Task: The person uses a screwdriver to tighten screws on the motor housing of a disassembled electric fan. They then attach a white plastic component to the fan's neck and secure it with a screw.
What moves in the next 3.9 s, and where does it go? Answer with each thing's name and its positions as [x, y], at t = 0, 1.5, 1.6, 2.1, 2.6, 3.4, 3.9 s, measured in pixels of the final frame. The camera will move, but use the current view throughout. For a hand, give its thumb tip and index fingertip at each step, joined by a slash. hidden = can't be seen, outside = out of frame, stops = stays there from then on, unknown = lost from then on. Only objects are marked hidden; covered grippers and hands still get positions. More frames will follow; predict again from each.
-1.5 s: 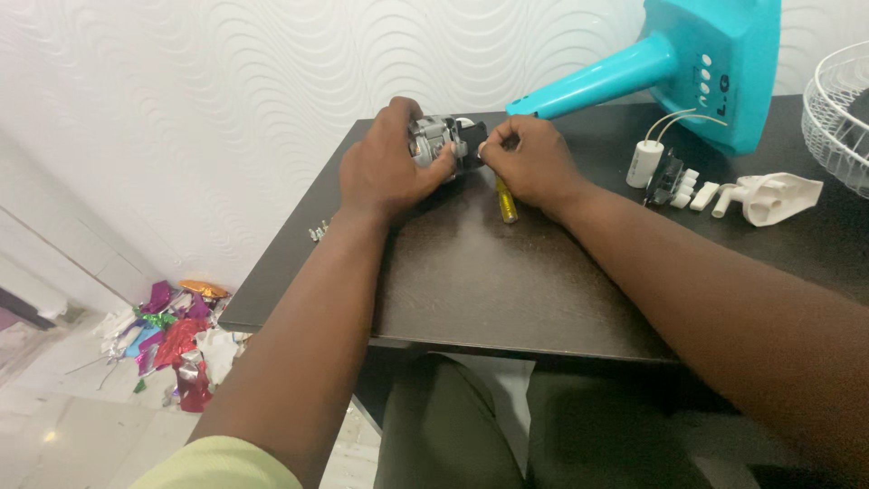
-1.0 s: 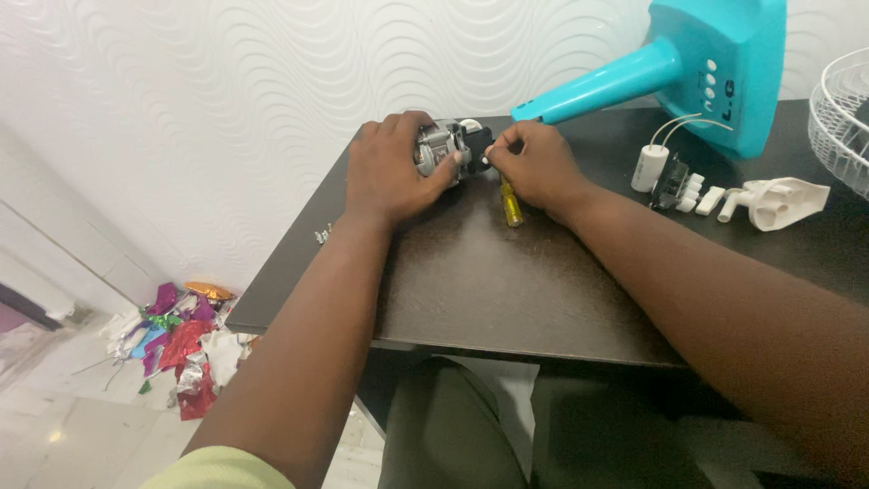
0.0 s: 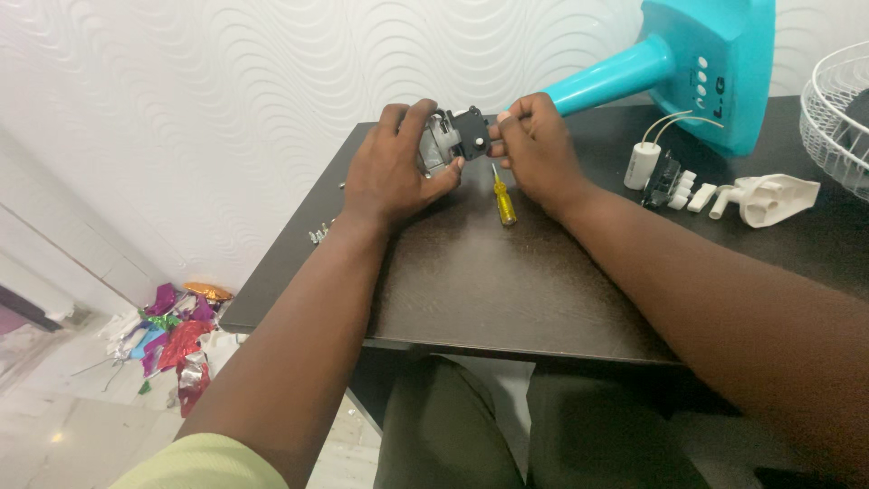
left hand: [458, 166]/[430, 103] [456, 153]/[445, 109] [457, 154]/[446, 107] [458, 157]/[449, 113] [461, 162]/[453, 114] [471, 180]/[474, 128] [472, 180]/[478, 131]
right hand: [504, 117]/[508, 116] [493, 115]/[502, 114] [491, 117]/[499, 115] [486, 120]/[494, 116] [467, 141]/[477, 143] [493, 120]/[498, 126] [493, 119]/[504, 124]

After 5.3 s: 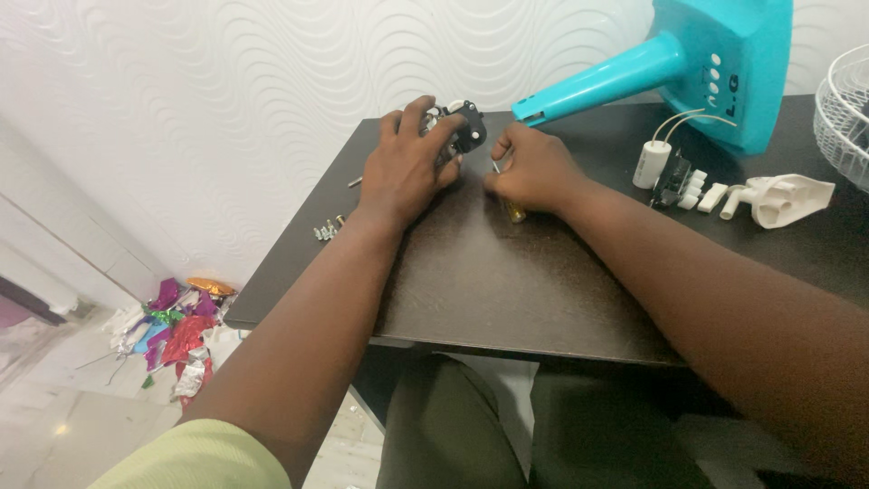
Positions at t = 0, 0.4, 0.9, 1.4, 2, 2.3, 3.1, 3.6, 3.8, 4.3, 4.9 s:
metal fan motor with black gearbox: [445, 136] [446, 135] [444, 134] [447, 135] [460, 143] [463, 146] stops
yellow-handled screwdriver: [509, 201] [542, 204] [540, 202] [540, 202] [546, 199] [545, 199] [550, 190] [551, 204] [550, 205] [547, 202] [551, 196]
left hand: [456, 168]/[461, 121] [454, 167]/[458, 118] [454, 165]/[458, 115] [455, 170]/[455, 109] [460, 182]/[472, 122] [466, 181]/[478, 129] stops
right hand: [490, 181]/[501, 158] [500, 148]/[506, 152] [485, 163]/[475, 144] [489, 160]/[479, 147] [502, 129]/[506, 127] [498, 129]/[502, 117] [497, 136]/[505, 130] [499, 128]/[511, 129] [504, 130]/[511, 132] [494, 127]/[514, 133] [502, 126]/[512, 131]

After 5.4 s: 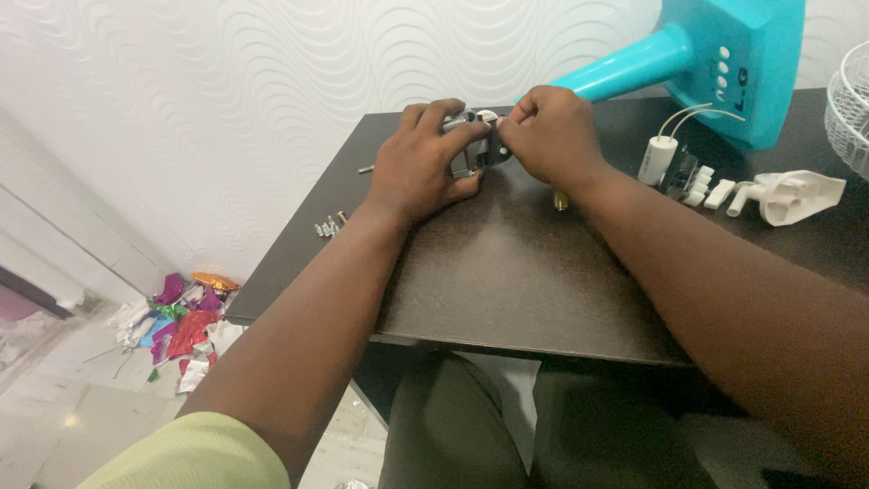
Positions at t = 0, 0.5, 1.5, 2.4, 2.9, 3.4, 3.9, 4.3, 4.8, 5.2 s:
metal fan motor with black gearbox: [468, 144] [468, 144] [468, 145] [469, 145] [470, 145] [469, 142] [453, 126] [447, 121] [452, 124] [455, 127]
left hand: [474, 179]/[484, 127] [475, 179]/[484, 128] [475, 179]/[482, 131] [476, 181]/[483, 130] [477, 182]/[484, 131] [477, 178]/[477, 126] [465, 152]/[456, 105] [465, 145]/[451, 99] [469, 152]/[454, 103] [473, 154]/[458, 107]
right hand: [501, 124]/[515, 126] [504, 125]/[520, 126] [497, 128]/[518, 129] [501, 123]/[514, 124] [503, 127]/[515, 120] [513, 112]/[518, 112] [507, 113]/[501, 109] [503, 126]/[489, 112] [483, 134]/[501, 115] [480, 135]/[499, 119]

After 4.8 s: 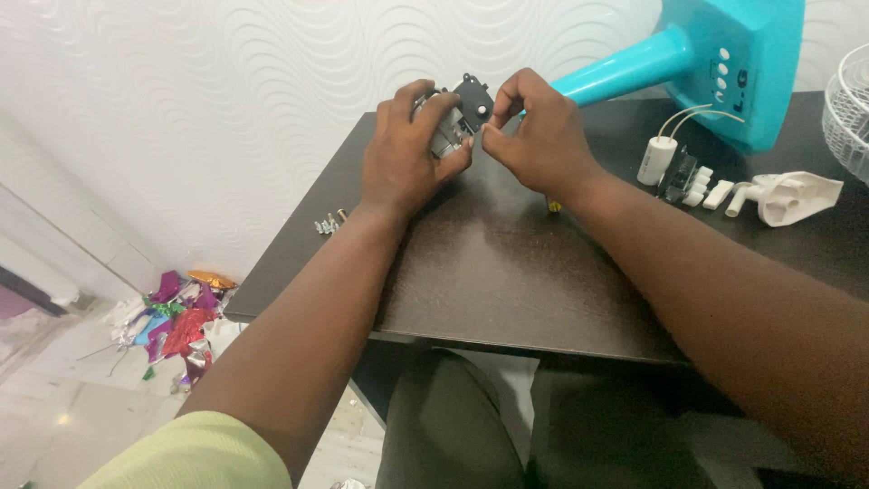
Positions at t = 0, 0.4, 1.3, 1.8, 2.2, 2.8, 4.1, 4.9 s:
yellow-handled screwdriver: [554, 204] [553, 205] [545, 203] [539, 205] [531, 200] [526, 191] [502, 140] [502, 139]
right hand: [484, 131]/[502, 112] [480, 132]/[499, 116] [481, 134]/[505, 124] [504, 160]/[514, 122] [504, 173]/[502, 131] [505, 164]/[515, 140] [498, 151]/[502, 129] [496, 149]/[502, 129]

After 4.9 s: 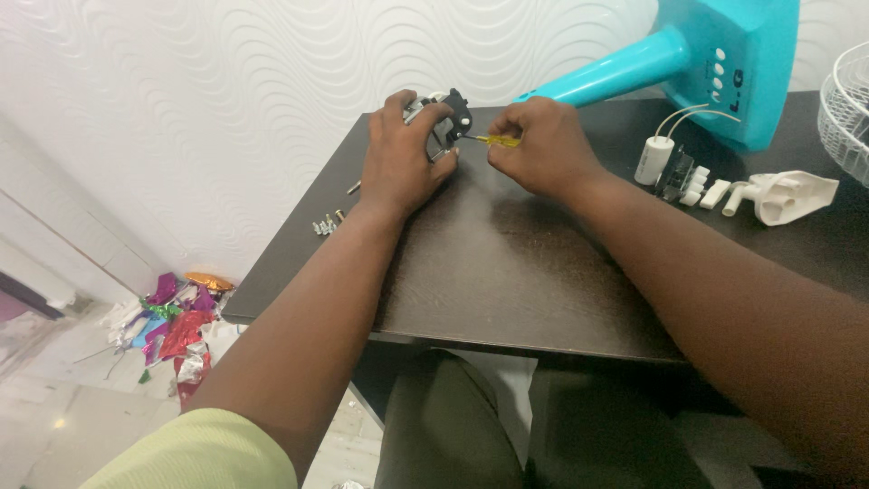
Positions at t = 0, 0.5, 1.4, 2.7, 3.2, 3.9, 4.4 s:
yellow-handled screwdriver: [498, 140] [494, 136] [493, 143] [479, 137] [498, 137] [495, 141] [485, 130]
left hand: [453, 158]/[447, 111] [453, 159]/[448, 112] [451, 160]/[447, 108] [451, 159]/[447, 108] [451, 160]/[438, 98] [449, 159]/[439, 96] [451, 159]/[424, 95]
right hand: [492, 149]/[498, 130] [488, 135]/[494, 125] [489, 151]/[501, 133] [486, 139]/[507, 153] [490, 141]/[503, 131] [489, 148]/[503, 138] [478, 134]/[494, 131]

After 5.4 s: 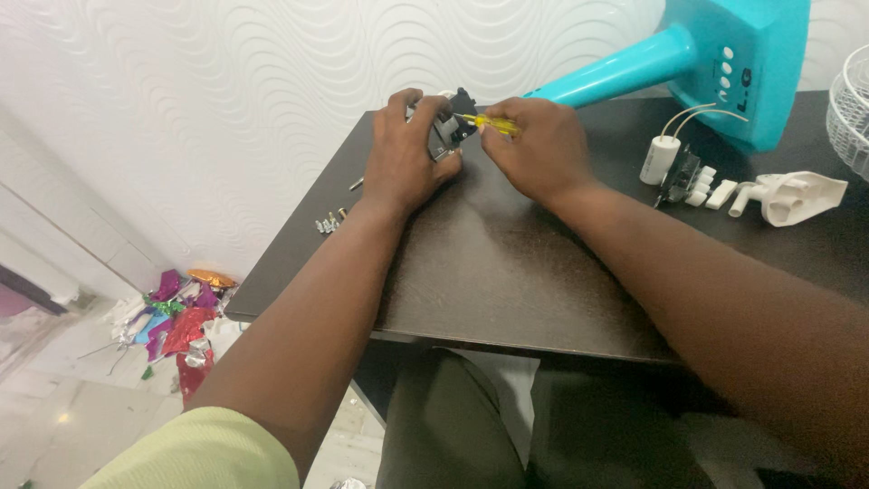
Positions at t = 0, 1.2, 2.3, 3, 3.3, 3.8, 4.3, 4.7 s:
yellow-handled screwdriver: [492, 122] [500, 134] [499, 136] [498, 138] [497, 141] [496, 142] [496, 143] [486, 137]
right hand: [481, 126]/[484, 108] [491, 141]/[502, 130] [493, 142]/[505, 124] [484, 141]/[503, 135] [490, 148]/[509, 128] [491, 145]/[508, 133] [490, 148]/[507, 139] [490, 138]/[508, 146]

